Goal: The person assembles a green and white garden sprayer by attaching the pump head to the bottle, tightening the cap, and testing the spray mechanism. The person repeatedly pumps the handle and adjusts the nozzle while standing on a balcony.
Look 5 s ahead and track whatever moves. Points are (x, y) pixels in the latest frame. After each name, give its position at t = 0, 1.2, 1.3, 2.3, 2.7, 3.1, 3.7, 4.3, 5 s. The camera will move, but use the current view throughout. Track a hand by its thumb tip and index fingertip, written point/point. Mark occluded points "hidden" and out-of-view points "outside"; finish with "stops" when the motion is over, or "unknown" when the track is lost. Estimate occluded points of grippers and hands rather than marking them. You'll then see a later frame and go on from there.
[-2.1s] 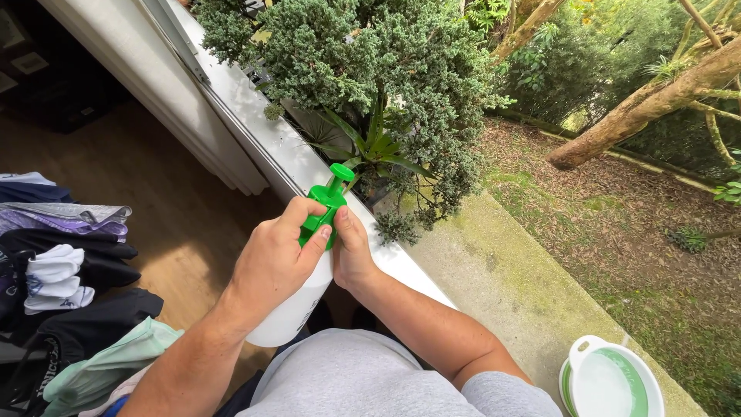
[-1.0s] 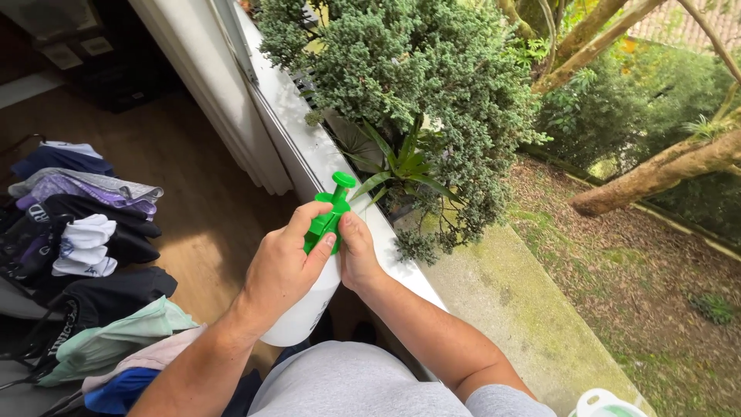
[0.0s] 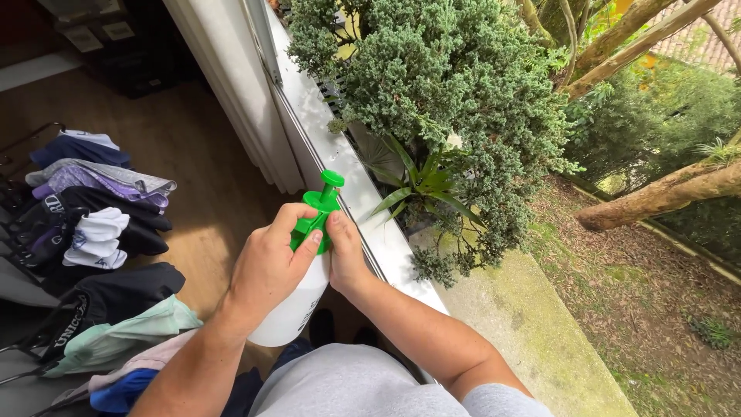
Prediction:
green and white garden sprayer: (302, 266) (319, 288) (321, 291) (310, 263) (300, 250) (307, 246) (460, 306) (567, 339) (554, 348)
left hand: (315, 235)/(312, 218) (335, 260)/(332, 231) (339, 263)/(336, 236) (330, 223)/(331, 206) (321, 211)/(320, 204) (329, 226)/(333, 193) (462, 314)/(466, 266) (586, 398)/(566, 319) (567, 413)/(553, 340)
right hand: (333, 208)/(315, 215) (347, 225)/(325, 232) (351, 229)/(329, 235) (352, 202)/(329, 208) (346, 194)/(324, 198) (353, 204)/(332, 206) (493, 282)/(468, 256) (590, 330)/(569, 299) (580, 358)/(552, 319)

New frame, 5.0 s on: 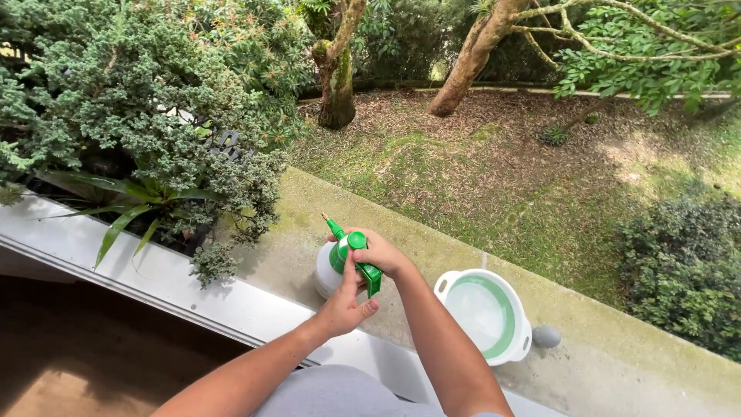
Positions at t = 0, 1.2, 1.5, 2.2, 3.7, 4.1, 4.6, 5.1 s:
green and white garden sprayer: (343, 262) (344, 281) (348, 277) (346, 280) (341, 285) (345, 279) (341, 286) (342, 278)
left hand: (378, 305)/(347, 253) (396, 246)/(374, 253) (417, 227)/(385, 236) (391, 246)/(366, 256) (384, 254)/(364, 261) (405, 230)/(377, 245) (382, 253)/(364, 261) (407, 220)/(382, 236)
right hand: (352, 258)/(335, 237) (335, 267)/(349, 252) (335, 269)/(352, 256) (338, 266)/(352, 251) (347, 267)/(356, 256) (338, 268)/(355, 252) (346, 268)/(356, 255) (338, 269)/(355, 255)

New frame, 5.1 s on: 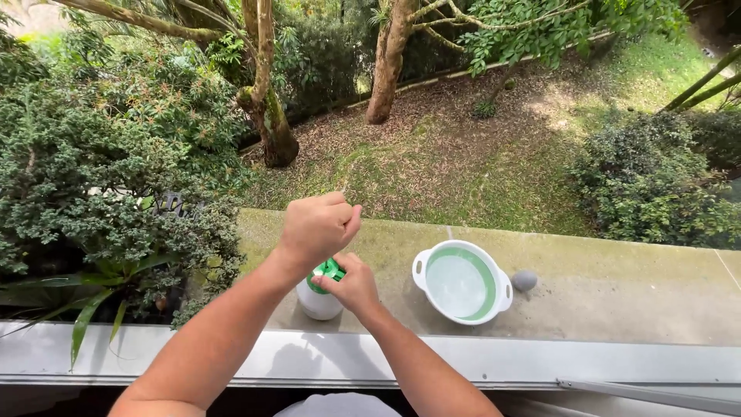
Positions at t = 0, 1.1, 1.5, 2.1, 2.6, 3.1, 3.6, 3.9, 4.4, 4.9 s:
green and white garden sprayer: (321, 285) (324, 292) (324, 292) (328, 295) (327, 288) (325, 295) (327, 296) (327, 288) (313, 266) (310, 277)
left hand: (357, 209)/(340, 231) (353, 235)/(336, 254) (353, 241)/(336, 258) (348, 252)/(334, 269) (347, 230)/(328, 252) (353, 245)/(335, 261) (350, 240)/(334, 261) (351, 247)/(335, 246) (333, 290)/(289, 256) (328, 278)/(291, 261)
right hand: (317, 281)/(328, 263) (327, 284)/(337, 270) (326, 279)/(337, 276) (332, 284)/(340, 283) (327, 288)/(337, 274) (324, 285)/(337, 279) (325, 286)/(335, 276) (333, 287)/(346, 286) (325, 236)/(327, 249) (326, 248)/(329, 264)

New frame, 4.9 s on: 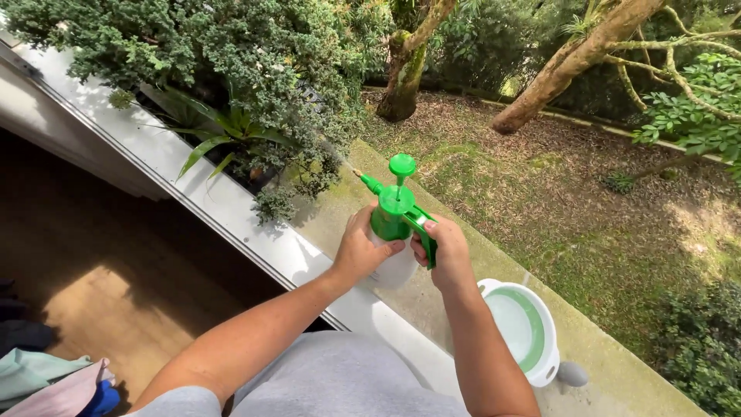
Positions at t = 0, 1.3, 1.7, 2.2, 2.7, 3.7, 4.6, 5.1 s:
green and white garden sprayer: (393, 234) (317, 245) (262, 236) (253, 229) (252, 232) (241, 247) stops
left hand: (407, 246)/(383, 209) (318, 233)/(319, 212) (267, 223)/(275, 213) (261, 219)/(270, 207) (261, 213)/(274, 205) (249, 227)/(262, 212) (250, 231)/(263, 218) (250, 233)/(263, 219)
right hand: (425, 220)/(417, 234) (324, 203)/(320, 223) (273, 193)/(269, 214) (262, 187)/(260, 208) (261, 184)/(259, 209) (251, 200)/(248, 225) (251, 203)/(248, 227) (256, 206)/(251, 228)

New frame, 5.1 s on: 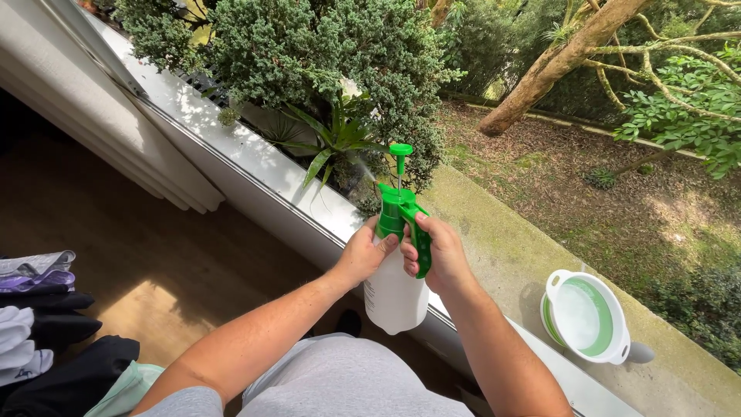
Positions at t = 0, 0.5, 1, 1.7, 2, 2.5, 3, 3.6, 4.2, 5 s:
green and white garden sprayer: (395, 253) (397, 238) (390, 240) (382, 244) (362, 244) (348, 241) (355, 242) (325, 229) (286, 213) (299, 219)
left hand: (402, 235)/(396, 223) (406, 226)/(400, 209) (399, 221)/(399, 217) (388, 225)/(386, 213) (361, 223)/(357, 212) (346, 218)/(341, 208) (354, 222)/(350, 211) (327, 212)/(320, 199) (292, 199)/(289, 186) (301, 204)/(297, 191)
right hand: (418, 210)/(406, 230) (426, 203)/(410, 225) (417, 200)/(402, 218) (402, 206)/(392, 225) (368, 199)/(365, 221) (352, 198)/(351, 219) (361, 198)/(358, 219) (332, 188)/(330, 213) (296, 174)/(293, 199) (303, 182)/(302, 204)

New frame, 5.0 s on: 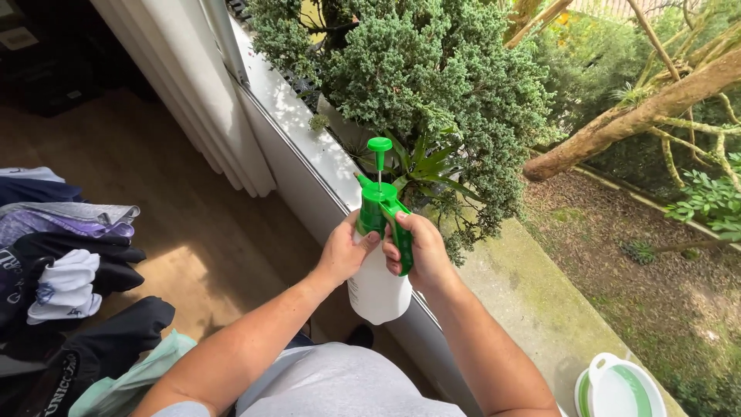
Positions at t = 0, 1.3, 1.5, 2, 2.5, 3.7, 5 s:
green and white garden sprayer: (379, 243) (442, 291) (447, 297) (454, 297) (455, 283) (452, 279) (522, 319)
left hand: (384, 230)/(377, 213) (446, 274)/(434, 259) (450, 275)/(441, 265) (461, 284)/(449, 262) (469, 289)/(458, 247) (462, 271)/(462, 244) (537, 340)/(525, 275)
right hand: (396, 212)/(388, 232) (469, 252)/(454, 273) (472, 252)/(457, 274) (494, 261)/(469, 284) (496, 272)/(472, 287) (494, 261)/(470, 275) (564, 341)/(535, 345)

